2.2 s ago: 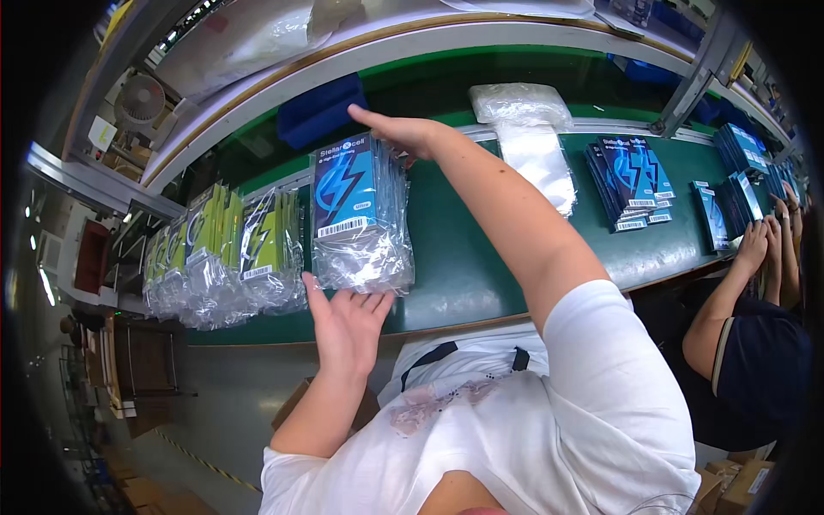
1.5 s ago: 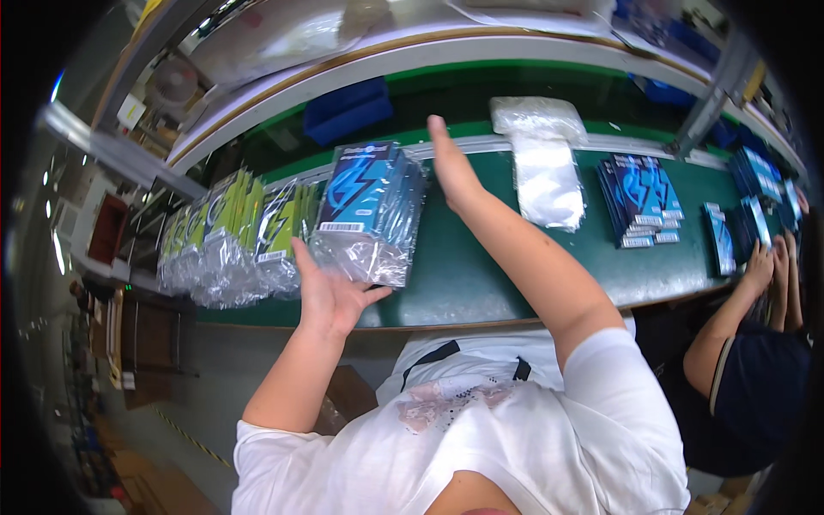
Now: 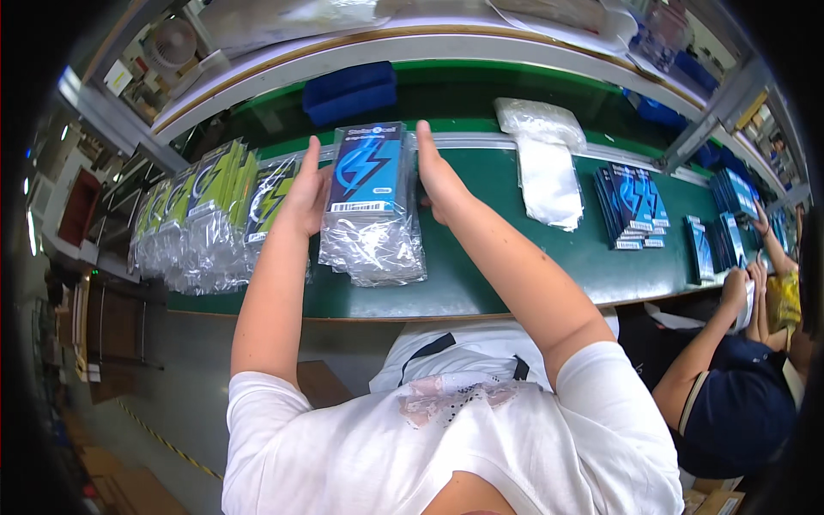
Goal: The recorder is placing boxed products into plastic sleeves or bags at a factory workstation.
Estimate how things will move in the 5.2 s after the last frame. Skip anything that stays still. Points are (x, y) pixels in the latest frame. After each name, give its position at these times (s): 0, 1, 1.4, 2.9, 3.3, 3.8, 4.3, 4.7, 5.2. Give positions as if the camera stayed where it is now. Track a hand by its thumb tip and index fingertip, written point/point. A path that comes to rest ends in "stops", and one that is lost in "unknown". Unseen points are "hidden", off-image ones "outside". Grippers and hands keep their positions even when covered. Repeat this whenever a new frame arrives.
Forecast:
stack of bagged blue boxes: (369, 200) (365, 195) (395, 193) stops
blue battery box: (631, 200) (631, 200) hidden (556, 234) (555, 233) (527, 232) (613, 242) (547, 218) (359, 158)
clear plastic sleeve: hidden hidden hidden (552, 172) (555, 170) (518, 195) (611, 253) (538, 231) (366, 173)
left hand: (315, 135)/(364, 161) (318, 156)/(358, 167) (293, 286)/(302, 233) (524, 197)/(530, 189) (526, 198)/(530, 189) (525, 204)/(523, 194) (562, 245)/(573, 260) (540, 240)/(538, 201) (386, 185)/(358, 143)
right hand: (425, 119)/(407, 149) (395, 165)/(379, 194) (592, 168)/(616, 152) (569, 218)/(552, 199) (567, 217)/(563, 209) (534, 243)/(538, 229) (634, 252)/(637, 231) (502, 334)/(481, 309) (512, 296)/(495, 278)

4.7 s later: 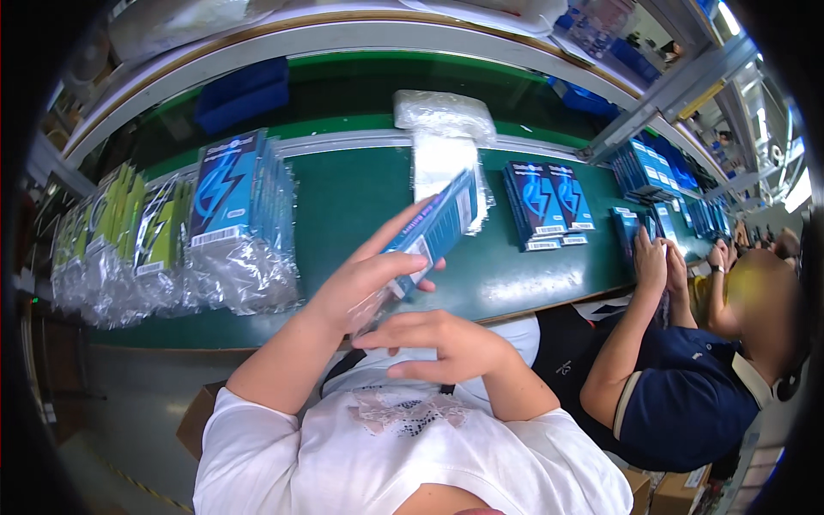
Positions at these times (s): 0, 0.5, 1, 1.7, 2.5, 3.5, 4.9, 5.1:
blue battery box: (434, 229) (225, 176) stops
blue battery box: (537, 197) (537, 197) (537, 197) (527, 200) (453, 257) (451, 253) (427, 226) (417, 213)
clear plastic sleeve: (418, 247) (226, 194) (221, 200) stops
clear plastic sleeve: hidden hidden hidden (451, 182) (448, 177) (452, 203) (422, 244) (412, 237)
left hand: (422, 258)/(428, 208) (253, 203)/(226, 159) (350, 215)/(351, 169) (431, 213)/(441, 205) (411, 209)/(420, 198) (450, 237)/(451, 220) (399, 207)/(458, 211) (408, 228)/(432, 208)
right hand: (392, 361)/(363, 337) (406, 314)/(386, 295) (410, 299)/(398, 285) (509, 224)/(532, 201) (463, 238)/(447, 214) (464, 247)/(462, 254) (420, 336)/(426, 306) (409, 384)/(403, 365)

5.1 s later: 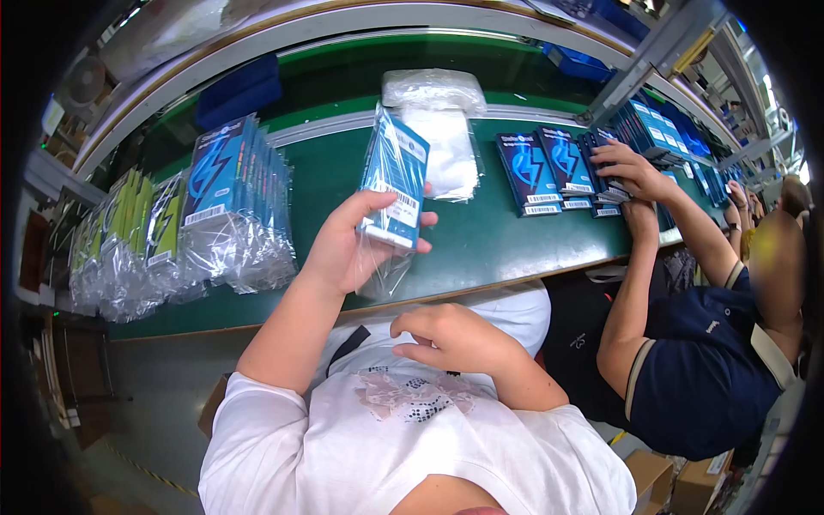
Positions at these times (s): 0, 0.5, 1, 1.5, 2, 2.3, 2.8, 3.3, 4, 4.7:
blue battery box: (395, 180) (222, 153) (219, 159) stops
blue battery box: (529, 169) (529, 169) (529, 169) (514, 183) (523, 217) (486, 226) (453, 228) (453, 232) (428, 241) (513, 233)
clear plastic sleeve: (393, 203) (221, 171) (217, 178) stops
clear plastic sleeve: hidden hidden hidden (443, 151) (443, 151) (439, 153) (439, 148) (440, 151) (423, 193) (508, 248)
left hand: (385, 194)/(415, 175) (234, 167)/(194, 133) (251, 148)/(196, 110) (419, 196)/(433, 178) (423, 180)/(432, 167) (418, 182)/(425, 174) (413, 189)/(423, 176) (408, 182)/(412, 173) (400, 220)/(395, 214) (442, 267)/(466, 260)
right hand: (403, 355)/(398, 336) (417, 293)/(414, 284) (485, 221)/(488, 208) (490, 216)/(523, 187) (509, 246)/(544, 202) (498, 208)/(483, 198) (464, 213)/(450, 190) (463, 214)/(456, 194) (443, 235)/(450, 246) (541, 244)/(533, 229)

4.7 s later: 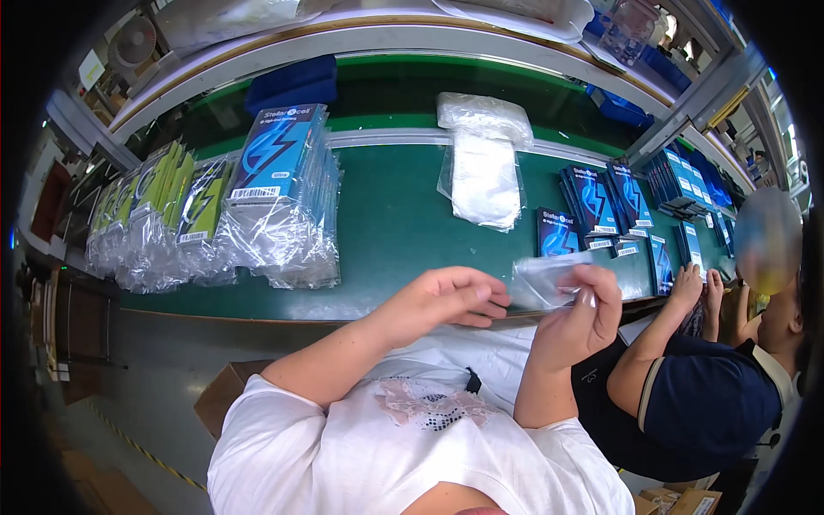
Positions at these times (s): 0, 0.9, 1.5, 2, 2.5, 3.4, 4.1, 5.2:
blue battery box: (554, 268) (310, 124) (277, 143) (272, 149) (271, 152) (267, 148) (277, 148) (266, 149)
clear plastic sleeve: (547, 281) (309, 143) (272, 161) (267, 167) (267, 170) (261, 167) (272, 168) (262, 167)
left hand: (484, 290)/(503, 286) (319, 184)/(315, 122) (262, 139)/(242, 104) (227, 125)/(272, 141) (234, 123)/(274, 131) unknown
right hand: (576, 280)/(572, 266) (446, 312)/(439, 294) (437, 304)/(432, 275) (351, 94)/(341, 110) (321, 88)/(323, 109) (328, 125)/(341, 149) (324, 126)/(335, 148) (382, 163)/(363, 201)

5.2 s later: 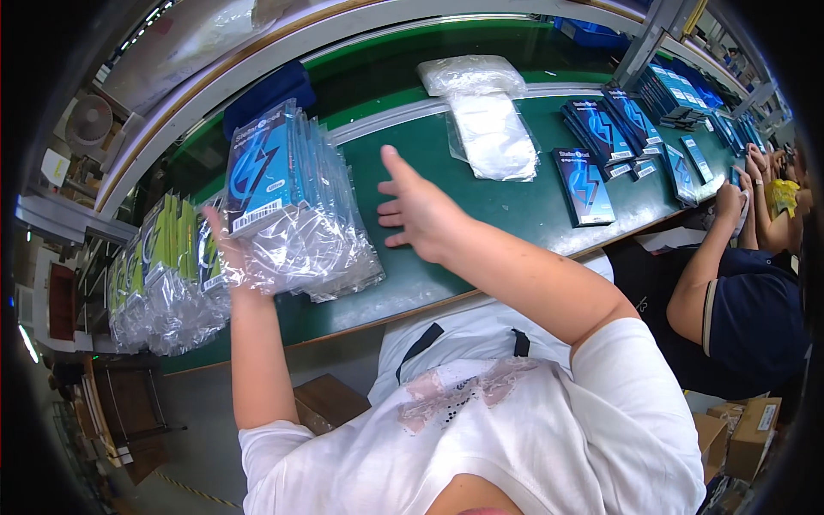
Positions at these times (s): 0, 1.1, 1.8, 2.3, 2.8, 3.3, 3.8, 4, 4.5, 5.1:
blue battery box: (583, 187) (567, 190) (506, 227) (514, 210) (488, 201) (578, 176) (469, 190) (383, 193) stops
clear plastic sleeve: hidden (496, 136) (494, 137) (494, 135) (476, 163) (574, 192) (465, 207) (386, 206) stops
left hand: (207, 209)/(252, 187) (457, 174)/(465, 153) (466, 176)/(473, 164) (459, 181)/(461, 166) (486, 173)/(490, 166) (511, 184)/(535, 193) (460, 208)/(448, 161) (423, 221)/(401, 177) (367, 144)/(336, 94) (300, 110)/(261, 129)
right hand: (388, 146)/(377, 191) (553, 215)/(579, 185) (520, 209)/(495, 188) (521, 195)/(511, 175) (499, 203)/(505, 209) (599, 188)/(604, 159) (489, 263)/(480, 219) (492, 245)/(484, 221) (506, 241)/(498, 231) (504, 242)/(497, 232)

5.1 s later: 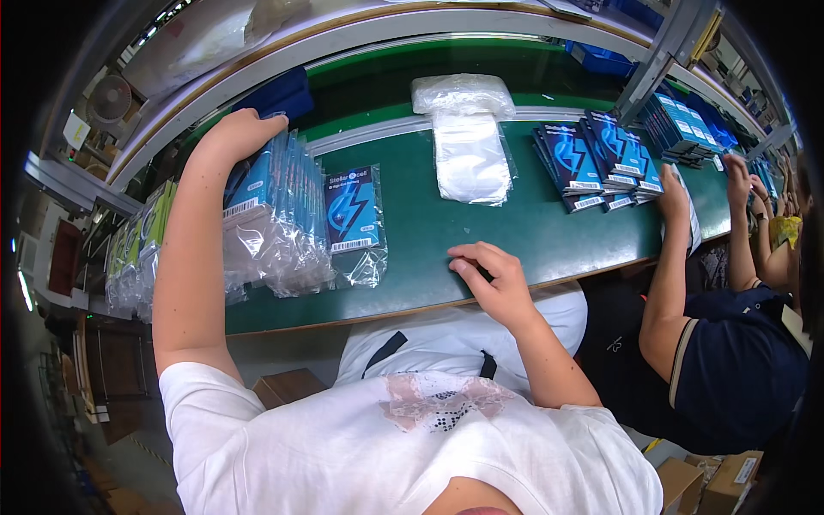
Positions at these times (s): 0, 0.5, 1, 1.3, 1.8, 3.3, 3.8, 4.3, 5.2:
blue battery box: (572, 158) (572, 158) (544, 164) (546, 173) (540, 214) (540, 222) (478, 244) (484, 235) (487, 177)
clear plastic sleeve: hidden hidden (471, 157) (471, 157) (471, 157) (471, 157) (470, 155) (471, 158) (481, 185)
left hand: (287, 120)/(257, 132) (421, 203)/(423, 179) (450, 192)/(462, 187) (455, 187)/(469, 177) (461, 186)/(470, 169) (452, 190)/(461, 178) (450, 194)/(459, 184) (438, 199)/(445, 187) (469, 211)/(487, 201)
right hand: (460, 264)/(455, 253) (494, 207)/(497, 192) (522, 180)/(545, 149) (527, 174)/(557, 146) (559, 183)/(535, 189) (557, 216)/(532, 200) (491, 234)/(467, 197) (493, 223)/(495, 201) (492, 241)/(532, 176)

